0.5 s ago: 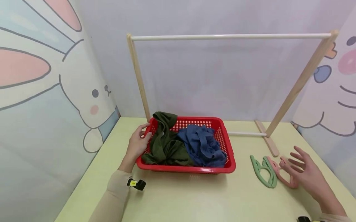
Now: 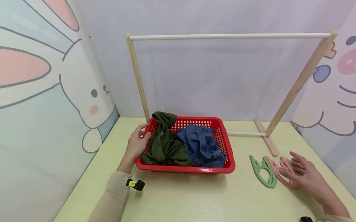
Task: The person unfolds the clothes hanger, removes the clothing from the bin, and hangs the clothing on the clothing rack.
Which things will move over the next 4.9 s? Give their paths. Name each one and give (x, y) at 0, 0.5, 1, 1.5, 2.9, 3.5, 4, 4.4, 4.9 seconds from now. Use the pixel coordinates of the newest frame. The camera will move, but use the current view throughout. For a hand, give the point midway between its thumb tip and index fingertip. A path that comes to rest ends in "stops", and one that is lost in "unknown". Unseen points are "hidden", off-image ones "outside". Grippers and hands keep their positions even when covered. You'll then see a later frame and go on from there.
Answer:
pink folding clothes hanger: (281, 172) (282, 169) (283, 169) (283, 168) (280, 137) (249, 114) (240, 114) (237, 114) (236, 114)
right hand: (290, 162) (288, 168) (287, 169) (287, 168) (282, 136) (251, 112) (240, 112) (236, 113) (237, 113)

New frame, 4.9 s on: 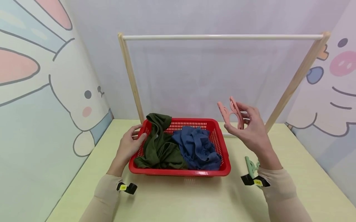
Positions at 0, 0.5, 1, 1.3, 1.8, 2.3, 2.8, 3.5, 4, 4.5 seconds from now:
pink folding clothes hanger: (232, 116) (230, 115) (230, 115) (227, 116) (217, 123) (210, 126) (205, 133) (204, 141) (202, 142) (199, 141)
left hand: (142, 130) (146, 123) (173, 116) (185, 118) (197, 124) (197, 124) (194, 122) (200, 127) (196, 125) (188, 120)
right hand: (232, 114) (230, 114) (229, 114) (226, 115) (215, 121) (208, 126) (209, 123) (213, 130) (216, 128) (222, 125)

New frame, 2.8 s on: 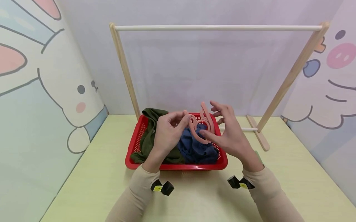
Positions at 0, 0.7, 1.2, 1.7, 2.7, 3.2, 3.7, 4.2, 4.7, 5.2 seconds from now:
pink folding clothes hanger: (202, 128) (201, 137) (200, 138) (197, 136) (192, 128) (199, 116) (204, 113) (203, 111) (201, 104) (199, 103)
left hand: (191, 117) (197, 122) (194, 120) (185, 115) (170, 106) (167, 108) (173, 117) (173, 120) (175, 121) (173, 118)
right hand: (207, 118) (211, 125) (213, 123) (219, 120) (224, 123) (232, 113) (237, 109) (236, 108) (233, 109) (228, 114)

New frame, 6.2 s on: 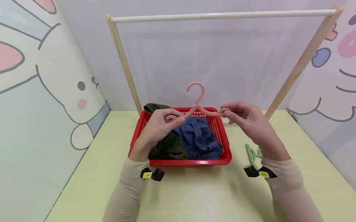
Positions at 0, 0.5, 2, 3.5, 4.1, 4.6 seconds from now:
pink folding clothes hanger: (196, 107) (198, 109) (188, 99) (193, 108) (187, 98) (188, 99)
left hand: (184, 120) (186, 122) (177, 113) (179, 120) (176, 114) (176, 114)
right hand: (224, 112) (222, 117) (239, 102) (240, 102) (235, 106) (236, 118)

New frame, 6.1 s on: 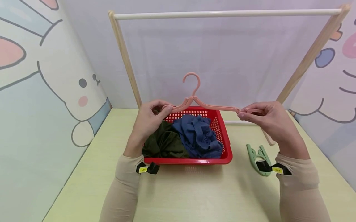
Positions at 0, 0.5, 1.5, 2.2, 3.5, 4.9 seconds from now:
pink folding clothes hanger: (193, 98) (195, 98) (215, 89) (219, 86) (214, 89) (231, 111)
left hand: (173, 108) (167, 103) (162, 105) (166, 114) (168, 112) (180, 122)
right hand: (242, 115) (245, 115) (266, 112) (269, 110) (264, 107) (234, 116)

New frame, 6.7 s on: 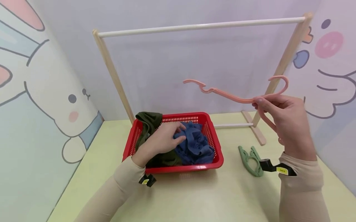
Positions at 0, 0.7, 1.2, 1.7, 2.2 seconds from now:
left hand: (186, 136) (189, 131) (190, 128) (189, 126) (191, 122)

